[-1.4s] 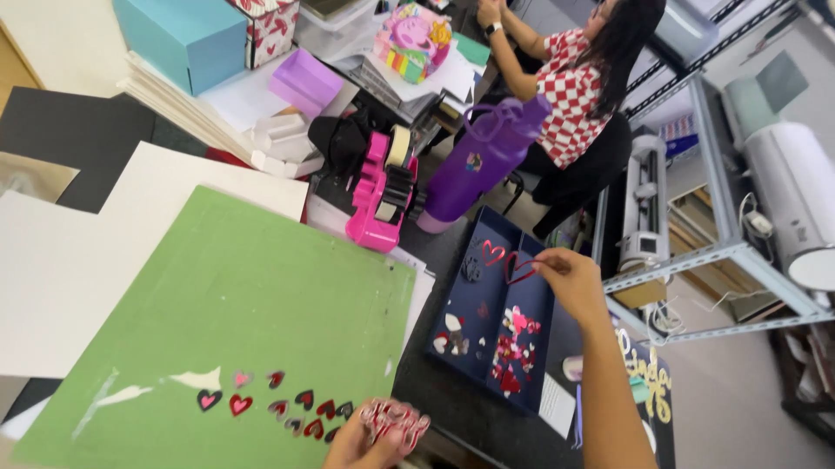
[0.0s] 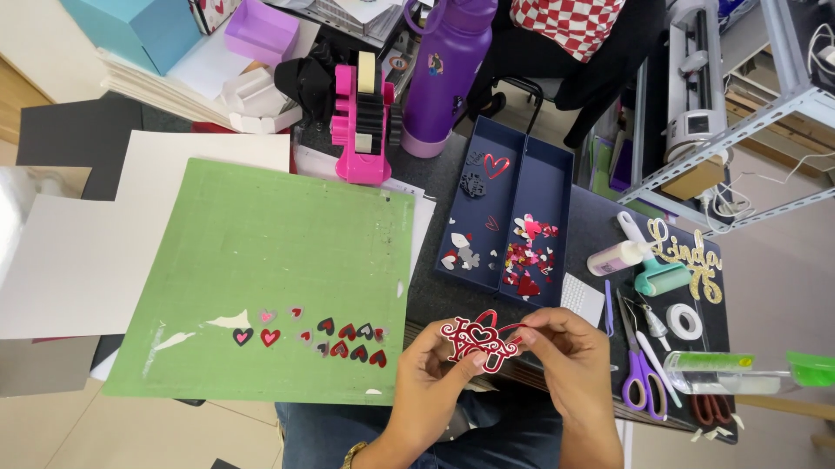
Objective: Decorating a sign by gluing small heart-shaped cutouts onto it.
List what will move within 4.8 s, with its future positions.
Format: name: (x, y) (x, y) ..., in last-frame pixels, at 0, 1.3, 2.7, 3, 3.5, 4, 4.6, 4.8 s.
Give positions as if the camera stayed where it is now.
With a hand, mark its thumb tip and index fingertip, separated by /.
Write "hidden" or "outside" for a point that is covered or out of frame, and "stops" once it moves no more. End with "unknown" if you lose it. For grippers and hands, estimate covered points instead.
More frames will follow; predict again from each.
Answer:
red and white I Love You cutout: (479, 344) (448, 350) (460, 371) (475, 374) (516, 363) (560, 391) (579, 386) (584, 389)
large red heart outline: (487, 324) (521, 307) (516, 174) stops
left hand: (485, 356)/(473, 329) (471, 351)/(438, 312) (439, 358)/(450, 324) (465, 356)/(461, 325) (503, 334)/(500, 311) (506, 307)/(505, 300) (432, 271)/(441, 256) (446, 245)/(460, 232)
right hand: (523, 331)/(525, 324) (555, 311)/(561, 305) (460, 393)/(473, 346) (479, 392)/(488, 354) (519, 382)/(532, 352) (556, 412)/(574, 384) (577, 405)/(595, 380) (581, 407)/(602, 384)

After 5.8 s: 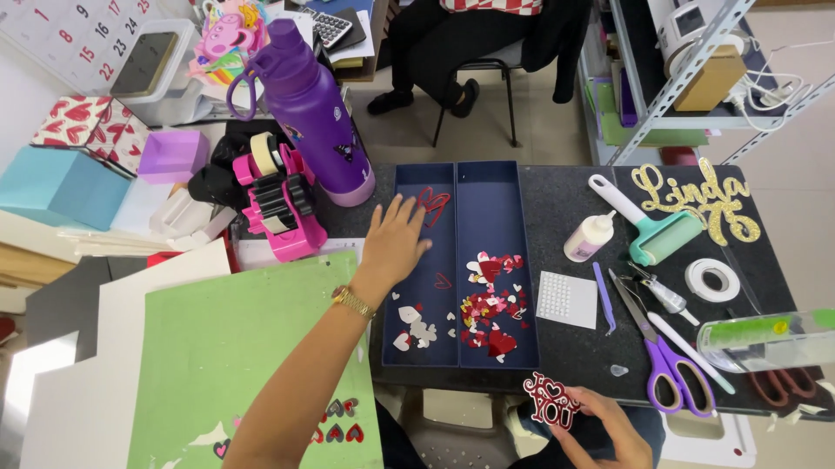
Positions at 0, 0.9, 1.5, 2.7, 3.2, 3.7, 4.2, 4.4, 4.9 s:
red and white I Love You cutout: (551, 401) (541, 398) (496, 376) (428, 205) stops
navy tray with large cutouts: (421, 266) (415, 287) stops
left hand: (428, 241)/(422, 206) (450, 265)/(443, 229) (481, 393)/(502, 350) (421, 220)/(419, 194) (420, 218)/(413, 192) (422, 218)/(413, 195) (423, 217)/(403, 198) stops
right hand: (553, 419)/(568, 391) (543, 417)/(554, 388) (490, 398)/(504, 350) (554, 356)/(552, 357) stops

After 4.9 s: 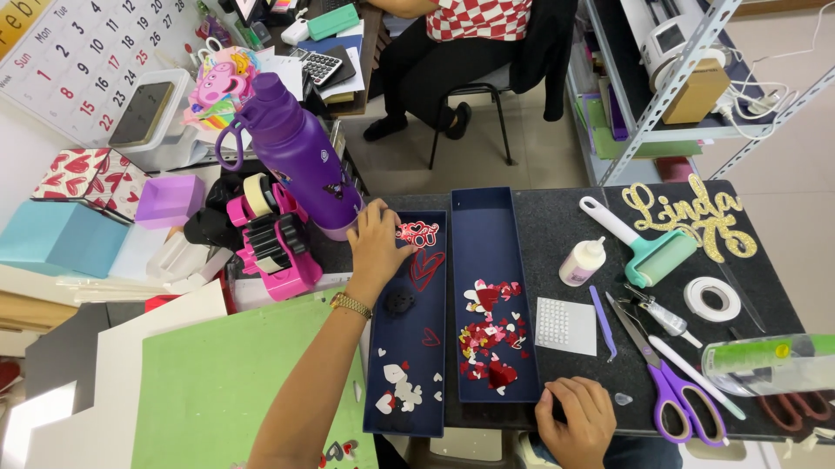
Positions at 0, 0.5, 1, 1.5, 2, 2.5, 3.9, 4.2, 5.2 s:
solid red foil heart: (488, 297) (488, 297) (488, 297) (478, 303) (453, 364) (477, 411) (419, 342) stops
solid red foil heart: (501, 374) (501, 374) (501, 374) (501, 374) (505, 376) (477, 415) hidden hidden hidden
red heart with white backing: hidden hidden hidden hidden (477, 294) (477, 294) (477, 294) (473, 298) (467, 376)
left hand: (416, 250)/(398, 229) (415, 247)/(399, 222) (485, 307)/(485, 281) (478, 305)/(470, 298) (432, 376)/(451, 352) (456, 423)/(472, 395) (335, 447)/(338, 418) (351, 442)/(355, 411) (344, 464)/(349, 431)
right hand: (548, 386)/(547, 388) (549, 386)/(546, 388) (541, 386)/(541, 382) (506, 391)/(515, 371) (504, 382)/(502, 371) (466, 432)/(452, 407) (466, 301)/(472, 281) (475, 301)/(482, 292) (493, 361)/(488, 349)

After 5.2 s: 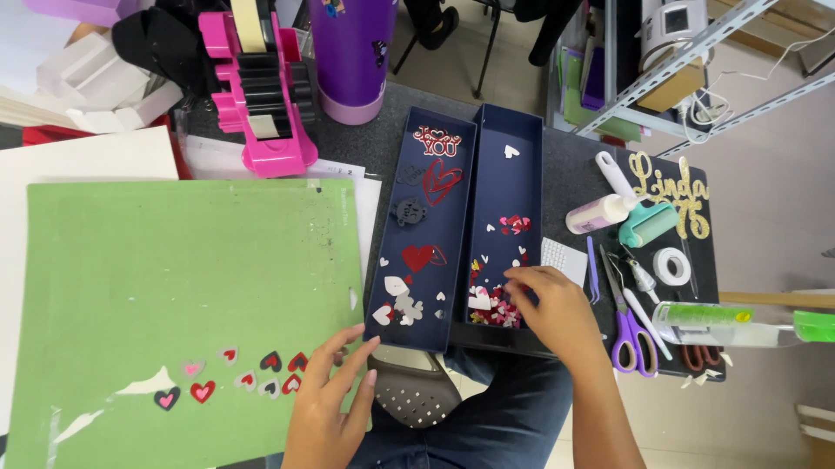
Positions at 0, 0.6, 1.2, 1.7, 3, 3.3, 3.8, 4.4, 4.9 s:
red heart with white backing: (479, 298) (507, 282) (512, 268) (505, 314) (495, 299) (492, 302) (492, 302) (492, 302) hidden
left hand: (369, 372)/(377, 339) (342, 403)/(350, 369) (352, 407)/(361, 372) (396, 423)/(389, 422) (249, 420)/(247, 397) (373, 429)/(364, 378) (367, 441)/(335, 380) (386, 335)/(378, 320) (394, 320)/(389, 322)
right hand: (512, 288)/(505, 275) (513, 294)/(498, 283) (521, 271)/(520, 263) (515, 324)/(518, 313) (509, 300)/(502, 293) (509, 305)/(510, 289) (529, 328)/(526, 320) (494, 343)/(499, 328) (501, 324)/(509, 306)

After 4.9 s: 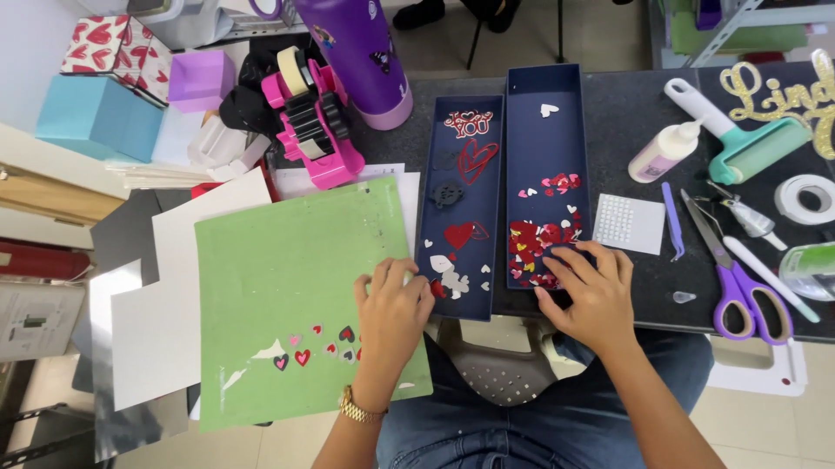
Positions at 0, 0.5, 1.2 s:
small red heart cutout: (436, 289) (447, 325) (440, 360)
left hand: (424, 287)/(422, 290) (441, 329)/(448, 319) (429, 363)/(441, 350)
right hand: (537, 283)/(545, 265) (537, 274)/(526, 267) (547, 260)/(542, 257)

